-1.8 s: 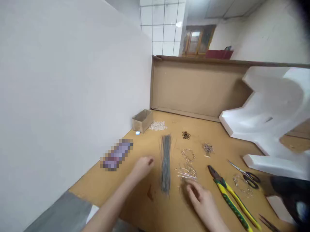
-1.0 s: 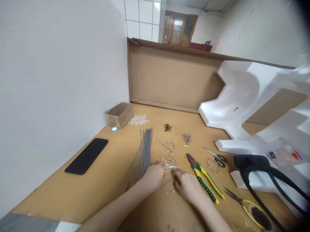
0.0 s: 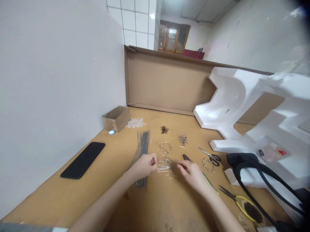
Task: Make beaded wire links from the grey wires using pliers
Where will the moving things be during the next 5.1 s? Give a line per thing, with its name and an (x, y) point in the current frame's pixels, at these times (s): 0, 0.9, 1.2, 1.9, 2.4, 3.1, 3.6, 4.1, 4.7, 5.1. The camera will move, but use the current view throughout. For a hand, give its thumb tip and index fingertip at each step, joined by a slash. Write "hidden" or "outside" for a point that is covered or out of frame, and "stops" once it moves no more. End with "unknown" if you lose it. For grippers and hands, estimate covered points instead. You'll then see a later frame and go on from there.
thin silver wire loop: (164, 169) (164, 163) (163, 163) (164, 164) (164, 165) (167, 174) (156, 157) (151, 151) (150, 151) (152, 156)
left hand: (153, 165)/(155, 165) (159, 157)/(162, 160) (158, 156)/(161, 159) (158, 157)/(162, 159) (159, 157)/(161, 159) (165, 165)/(167, 169) (151, 151)/(154, 152) (145, 146)/(149, 147) (144, 145)/(148, 146) (147, 148)/(151, 149)
right hand: (180, 166)/(176, 165) (170, 172)/(167, 170) (171, 170)/(168, 170) (173, 168)/(172, 170) (173, 168)/(173, 171) (173, 162)/(170, 166) (186, 168)/(185, 172) (167, 154)/(165, 157) (167, 158)/(164, 157) (166, 155)/(164, 156)

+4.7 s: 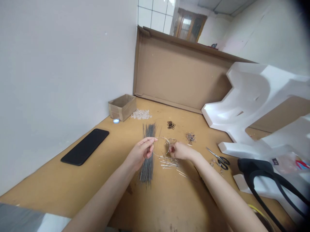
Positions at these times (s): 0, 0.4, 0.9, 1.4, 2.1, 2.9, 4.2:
thin silver wire loop: (161, 147) (163, 152) (168, 166) (167, 167) (168, 165) (169, 167) (170, 170)
curved silver tube bead: (168, 141) (170, 145) (172, 147) (170, 151) (169, 150) (170, 151) (171, 153)
left hand: (154, 140)/(157, 141) (157, 143)/(160, 145) (167, 155)/(169, 159) (167, 157)/(167, 161) (167, 156)/(168, 157) (168, 157)/(170, 158) (169, 159)/(173, 161)
right hand: (174, 156)/(171, 154) (174, 152)/(171, 153) (175, 146)/(171, 147) (173, 148)/(168, 150) (174, 148)/(167, 148) (174, 149)/(166, 149) (174, 149)/(169, 148)

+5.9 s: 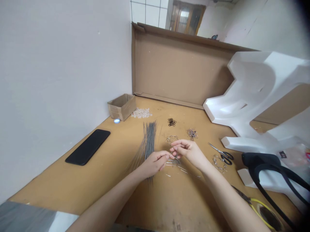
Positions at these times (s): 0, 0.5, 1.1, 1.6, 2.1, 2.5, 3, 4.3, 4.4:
thin silver wire loop: (171, 166) (172, 164) (172, 165) (171, 164) (172, 169) (174, 173) (173, 167) stops
left hand: (169, 156)/(174, 161) (171, 157)/(174, 161) (168, 156)/(171, 165) (168, 154)/(169, 165) (170, 159)/(169, 169) (172, 163)/(170, 173) (169, 158)/(169, 167) (170, 156)/(173, 162) (169, 155)/(172, 162)
right hand: (174, 147)/(172, 145) (175, 146)/(173, 145) (172, 148)/(170, 147) (175, 152)/(172, 151) (179, 156)/(177, 158) stops

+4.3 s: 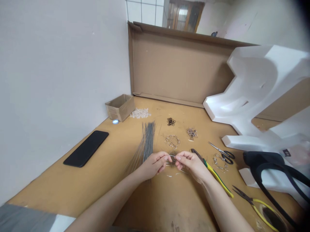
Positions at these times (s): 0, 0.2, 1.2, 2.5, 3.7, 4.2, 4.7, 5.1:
thin silver wire loop: (171, 166) (171, 166) (169, 170) (167, 174) (168, 174) (169, 172) (165, 168) (167, 174)
green and yellow pliers: (209, 169) (209, 169) (216, 168) (194, 169) (192, 170) (194, 172) (204, 177) (200, 167)
left hand: (168, 156)/(171, 162) (167, 156)/(170, 162) (168, 159)/(171, 167) (167, 161)/(168, 169) (168, 161)/(169, 169) (168, 162)/(171, 168) (165, 159)/(166, 166) (166, 159)/(166, 168)
right hand: (177, 157)/(176, 160) (178, 157)/(175, 159) (218, 180)/(210, 174) (218, 178)/(200, 170) (221, 184)/(196, 175) (214, 184)/(194, 169) (218, 186)/(204, 171) (211, 177)/(201, 163)

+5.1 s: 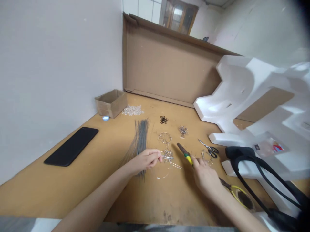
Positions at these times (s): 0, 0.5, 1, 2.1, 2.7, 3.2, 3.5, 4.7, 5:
thin silver wire loop: (162, 168) (163, 172) (164, 172) (166, 169) (169, 156) (165, 156) (165, 156) stops
green and yellow pliers: (191, 160) (186, 167) stops
left hand: (161, 154)/(161, 162) (165, 159)/(164, 167) (166, 160)/(165, 169) (166, 158)/(168, 165) (165, 145)/(165, 152) (162, 148)/(162, 154) (162, 148)/(163, 155) (164, 146)/(161, 151) (164, 146)/(162, 150)
right hand: (200, 169)/(192, 157) (185, 166)/(181, 159) (173, 163)/(170, 163) (174, 151)/(171, 150) (168, 145)/(168, 148) (164, 147)/(164, 150) (165, 148)/(166, 151) (169, 149)/(171, 151) (170, 147)/(173, 150)

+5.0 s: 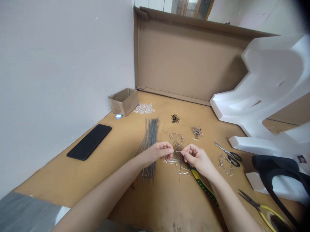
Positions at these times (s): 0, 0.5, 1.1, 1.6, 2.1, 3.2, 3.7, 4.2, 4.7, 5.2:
thin silver wire loop: (177, 162) (177, 161) (177, 162) (177, 163) (171, 153) (178, 165) (178, 166) (178, 167) (181, 167) (183, 175)
left hand: (174, 150)/(172, 153) (175, 153)/(172, 153) (175, 154)/(172, 152) (176, 156)/(174, 155) (170, 145)/(167, 144) (175, 156)/(174, 155) (175, 157)/(175, 154) (178, 158)/(176, 158) (179, 159)/(177, 157) (180, 164)/(178, 162)
right hand: (181, 151)/(184, 155) (182, 151)/(184, 154) (182, 153)/(183, 154) (181, 152)/(177, 153) (180, 175)/(178, 177) (186, 154)/(181, 154) (187, 156)/(181, 156) (183, 153)/(182, 151) (189, 154)/(183, 152) (187, 157)/(181, 155)

